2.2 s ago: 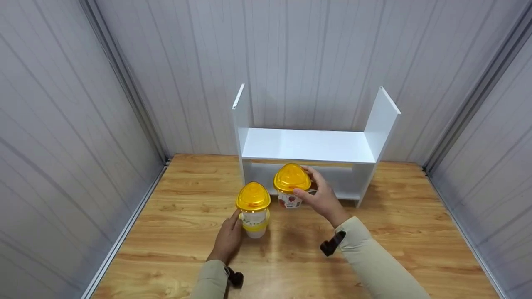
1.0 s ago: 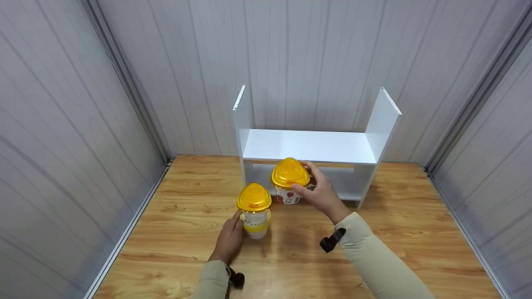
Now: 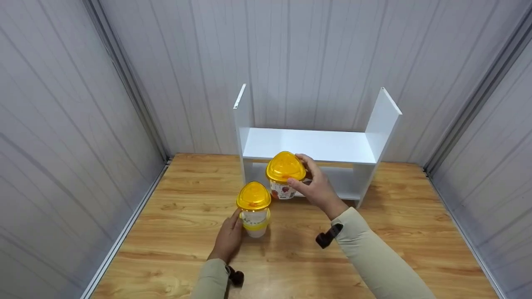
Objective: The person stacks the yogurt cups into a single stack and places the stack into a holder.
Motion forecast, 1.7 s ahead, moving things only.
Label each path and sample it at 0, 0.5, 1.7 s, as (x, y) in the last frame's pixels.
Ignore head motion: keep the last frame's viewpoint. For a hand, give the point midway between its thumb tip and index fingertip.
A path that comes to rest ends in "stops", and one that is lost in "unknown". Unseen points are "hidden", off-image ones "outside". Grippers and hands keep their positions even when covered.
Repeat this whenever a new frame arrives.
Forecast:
strawberry yogurt cup with orange dome lid: hidden (281, 173) (267, 174)

